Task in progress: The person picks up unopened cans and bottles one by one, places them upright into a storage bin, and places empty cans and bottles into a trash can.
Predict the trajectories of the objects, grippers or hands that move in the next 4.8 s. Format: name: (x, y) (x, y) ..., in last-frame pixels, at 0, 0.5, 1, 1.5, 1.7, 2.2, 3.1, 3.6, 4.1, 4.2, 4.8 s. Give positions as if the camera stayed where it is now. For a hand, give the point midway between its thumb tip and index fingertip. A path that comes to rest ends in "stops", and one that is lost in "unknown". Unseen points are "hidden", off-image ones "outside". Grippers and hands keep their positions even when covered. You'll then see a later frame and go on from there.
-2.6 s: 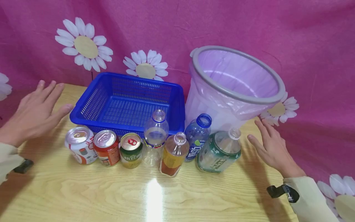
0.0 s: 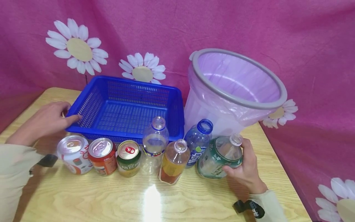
large clear bottle with green label: (221, 157) (220, 157) (221, 157) (221, 157) (221, 157) (220, 157) (224, 156) (226, 155) (230, 154) (233, 153) (240, 150)
right hand: (229, 150) (227, 149) (226, 149) (226, 148) (226, 149) (226, 149) (230, 148) (232, 148) (236, 148) (238, 147) (247, 145)

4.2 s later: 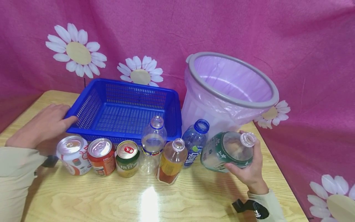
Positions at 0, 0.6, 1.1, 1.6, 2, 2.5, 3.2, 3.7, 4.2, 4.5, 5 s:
large clear bottle with green label: (229, 152) (235, 148) (245, 144) (248, 143) (246, 142) (247, 141) (250, 140) (254, 139) (258, 136) (260, 135) (267, 133)
right hand: (233, 145) (242, 142) (250, 139) (256, 138) (254, 137) (255, 137) (258, 136) (261, 135) (264, 133) (265, 131) (272, 129)

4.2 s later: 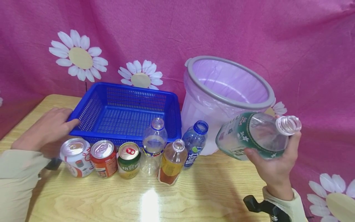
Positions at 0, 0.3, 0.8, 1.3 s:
large clear bottle with green label: (254, 136) (257, 134) (263, 133) (272, 130)
right hand: (260, 132) (261, 130) (267, 129) (273, 126)

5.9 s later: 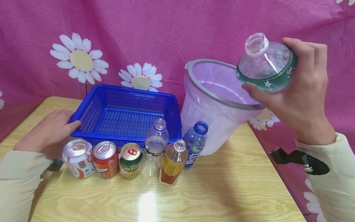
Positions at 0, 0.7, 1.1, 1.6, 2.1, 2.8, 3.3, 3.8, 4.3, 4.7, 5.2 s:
large clear bottle with green label: (265, 68) (253, 69) (243, 68) (233, 70) (230, 72) (227, 73) (225, 73) (223, 74) (219, 80) (218, 83) (218, 86)
right hand: (262, 65) (252, 68) (242, 68) (232, 72) (229, 74) (227, 74) (225, 74) (222, 75) (219, 80) (216, 85) (218, 88)

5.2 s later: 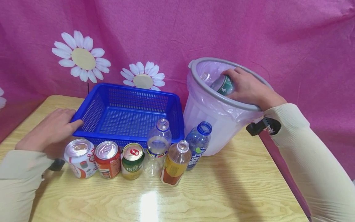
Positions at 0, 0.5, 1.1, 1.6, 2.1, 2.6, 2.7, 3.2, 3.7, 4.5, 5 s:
right hand: (222, 88) (221, 90) (217, 94) (216, 94) (217, 90) (218, 85) (219, 85) (223, 84) (224, 88) (222, 96) (216, 104)

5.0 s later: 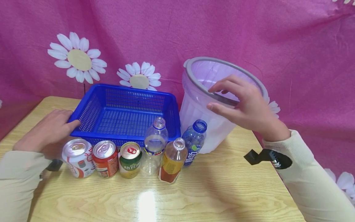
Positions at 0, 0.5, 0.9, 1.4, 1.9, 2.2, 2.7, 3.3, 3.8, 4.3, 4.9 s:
right hand: (211, 102) (200, 114) (194, 121) (191, 124) (190, 124) (189, 123) (190, 124) (190, 125) (193, 125) (194, 124) (194, 127)

